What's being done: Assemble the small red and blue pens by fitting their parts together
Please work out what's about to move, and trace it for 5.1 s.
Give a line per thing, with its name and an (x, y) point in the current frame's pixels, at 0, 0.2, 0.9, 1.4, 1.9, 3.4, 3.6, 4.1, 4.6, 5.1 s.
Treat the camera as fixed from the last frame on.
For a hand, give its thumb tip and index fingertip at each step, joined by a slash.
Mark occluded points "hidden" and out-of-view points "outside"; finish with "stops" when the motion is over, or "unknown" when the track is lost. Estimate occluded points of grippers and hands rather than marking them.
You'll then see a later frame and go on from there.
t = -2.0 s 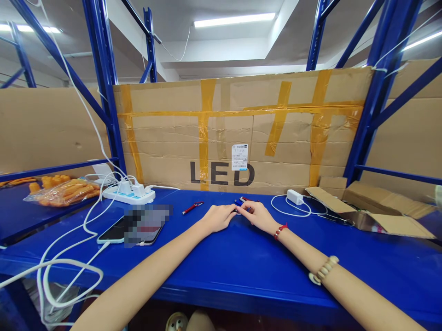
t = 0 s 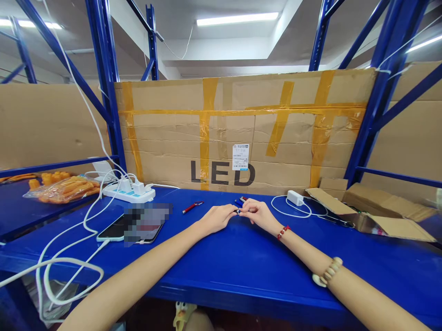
right hand: (239, 213)/(243, 216) (239, 214)/(243, 218) (237, 210)/(242, 214) (238, 212)/(242, 216) (237, 212)/(244, 217) (237, 210)/(238, 207) (233, 208)/(232, 204) (242, 210)/(241, 208) (241, 213)/(239, 212) (238, 219)/(238, 214)

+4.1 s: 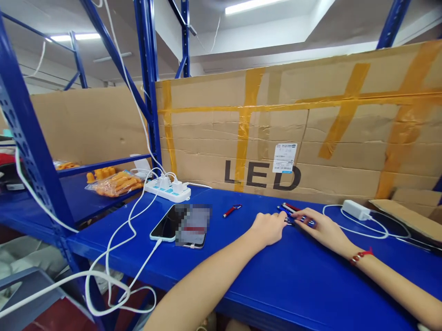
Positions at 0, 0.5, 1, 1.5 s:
left hand: (287, 224)/(282, 219) (287, 227)/(286, 225) stops
right hand: (297, 221)/(293, 218) (297, 225)/(293, 224) (296, 232)/(294, 227) (297, 233)/(294, 227)

